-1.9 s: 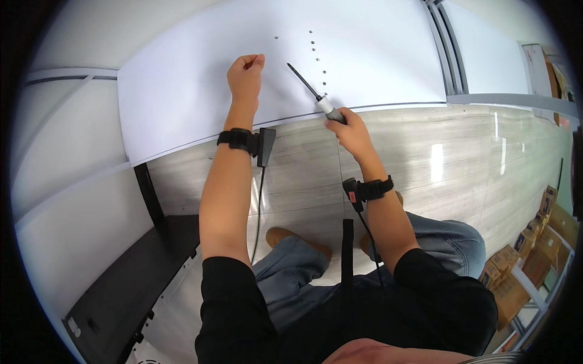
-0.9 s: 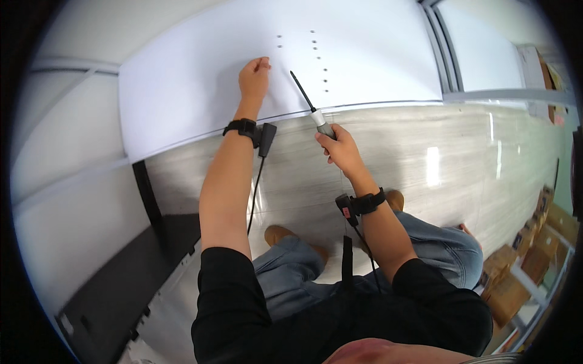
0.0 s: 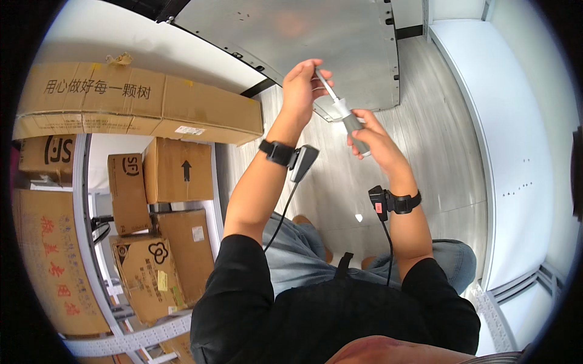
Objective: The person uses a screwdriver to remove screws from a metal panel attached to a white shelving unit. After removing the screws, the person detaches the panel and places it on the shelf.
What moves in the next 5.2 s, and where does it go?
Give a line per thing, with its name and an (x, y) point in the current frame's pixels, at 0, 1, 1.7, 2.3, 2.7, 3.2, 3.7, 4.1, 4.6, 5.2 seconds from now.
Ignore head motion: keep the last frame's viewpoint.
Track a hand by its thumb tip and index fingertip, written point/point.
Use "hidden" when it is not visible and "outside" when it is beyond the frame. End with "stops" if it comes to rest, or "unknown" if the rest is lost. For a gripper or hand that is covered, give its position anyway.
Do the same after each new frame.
gray and white screwdriver: (341, 107) (255, 88) (254, 90) (263, 91) (262, 93) (266, 94) (266, 94) (267, 93) (278, 92) (275, 94)
left hand: (308, 63)/(322, 63) (252, 49)/(264, 43) (254, 48)/(265, 43) (260, 52)/(267, 47) (261, 57)/(265, 47) (264, 56)/(265, 50) (259, 53)/(265, 48) (261, 54)/(265, 48) (260, 53)/(265, 50) (263, 48)/(264, 51)
right hand: (356, 130)/(350, 116) (258, 109)/(267, 97) (263, 106)/(265, 96) (257, 116)/(279, 99) (255, 121)/(269, 106) (258, 128)/(273, 116) (263, 130)/(275, 112) (262, 130)/(275, 108) (273, 131)/(286, 107) (273, 128)/(283, 109)

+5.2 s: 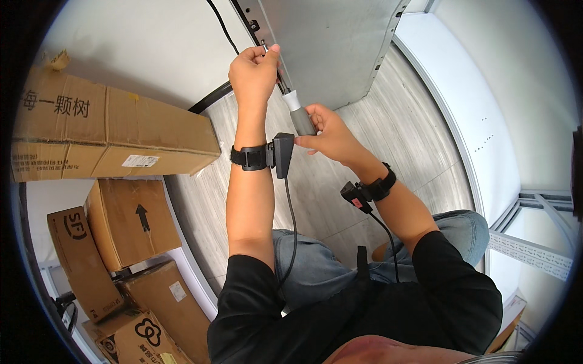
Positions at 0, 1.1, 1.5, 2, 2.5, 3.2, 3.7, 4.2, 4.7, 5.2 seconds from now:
gray and white screwdriver: (291, 100) (407, 97) (464, 116) (460, 136) (461, 151) (458, 132) (446, 106) (363, 134) (341, 138) (337, 135)
small metal screw: (263, 42) (439, 69) (468, 82) hidden hidden (470, 120) hidden hidden hidden hidden
left hand: (276, 47)/(271, 53) (400, 39)/(401, 45) (463, 76)/(464, 79) (458, 94)/(456, 97) (460, 113)/(460, 113) (456, 104)/(457, 109) (428, 60)/(425, 56) (314, 94)/(315, 92) (303, 88)/(308, 84) (299, 87)/(307, 83)
right hand: (297, 140)/(299, 118) (412, 117)/(411, 108) (467, 127)/(464, 126) (463, 145)/(458, 146) (461, 159)/(455, 159) (460, 141)/(453, 142) (454, 117)/(445, 121) (383, 153)/(368, 141) (361, 164)/(347, 145) (358, 156)/(341, 144)

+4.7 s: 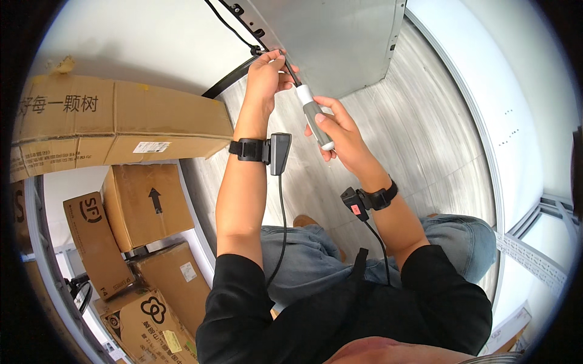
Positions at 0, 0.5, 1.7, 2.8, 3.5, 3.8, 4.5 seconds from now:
right hand: (320, 116)/(314, 103) (318, 110)/(308, 101) (300, 129)/(306, 114) (310, 126)/(308, 115) (313, 125)/(311, 112) (307, 128)/(308, 115) (308, 130)/(313, 113)

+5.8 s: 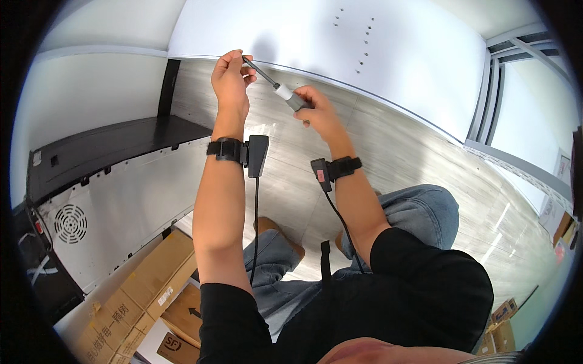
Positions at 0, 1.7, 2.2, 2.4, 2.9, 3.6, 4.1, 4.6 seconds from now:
gray and white screwdriver: (283, 92) (319, 89) (248, 147) (245, 173) (233, 186) (225, 183) (232, 182) (233, 183)
small metal screw: (243, 57) (337, 29) hidden hidden hidden hidden hidden hidden
left hand: (237, 55)/(242, 53) (282, 46)/(288, 53) (209, 138)/(216, 132) (209, 169)/(213, 160) (200, 175)/(204, 165) (194, 168)/(200, 160) (203, 166)/(205, 166) (202, 167)/(204, 161)
right hand: (295, 114)/(293, 97) (322, 114)/(324, 103) (265, 156)/(263, 148) (264, 183)/(262, 174) (248, 193)/(247, 189) (241, 189)/(239, 188) (247, 200)/(248, 183) (247, 191)/(247, 184)

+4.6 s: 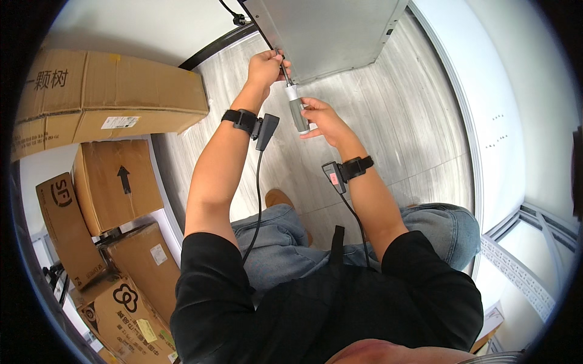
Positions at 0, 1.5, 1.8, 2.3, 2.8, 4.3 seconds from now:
gray and white screwdriver: (291, 92) (295, 91) (297, 91) (298, 92) (297, 92) (454, 117)
left hand: (280, 55)/(284, 54) (284, 51)/(284, 54) (285, 54)/(283, 54) (281, 52)/(285, 52) (273, 49)/(282, 51) (456, 90)/(453, 86)
right hand: (300, 109)/(296, 105) (299, 115)/(298, 109) (296, 118)/(300, 110) (300, 116)/(301, 105) (301, 112)/(302, 103) (450, 124)/(447, 125)

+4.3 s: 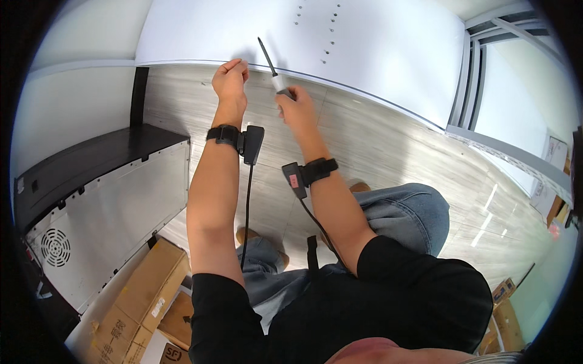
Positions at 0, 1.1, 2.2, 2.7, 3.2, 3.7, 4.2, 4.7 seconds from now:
gray and white screwdriver: (278, 82) (310, 83) (304, 85) (304, 85) (308, 83) (308, 84) (233, 131) (234, 170)
left hand: (245, 61)/(241, 61) (292, 35)/(291, 30) (279, 40)/(273, 39) (274, 35)/(273, 33) (295, 33)/(294, 31) (287, 35)/(288, 31) (198, 121)/(204, 113) (206, 170)/(207, 164)
right hand: (278, 97)/(283, 94) (308, 97)/(310, 95) (301, 98)/(303, 97) (301, 97)/(303, 96) (304, 96)/(306, 95) (304, 97)/(305, 96) (244, 137)/(247, 134) (247, 175)/(247, 169)

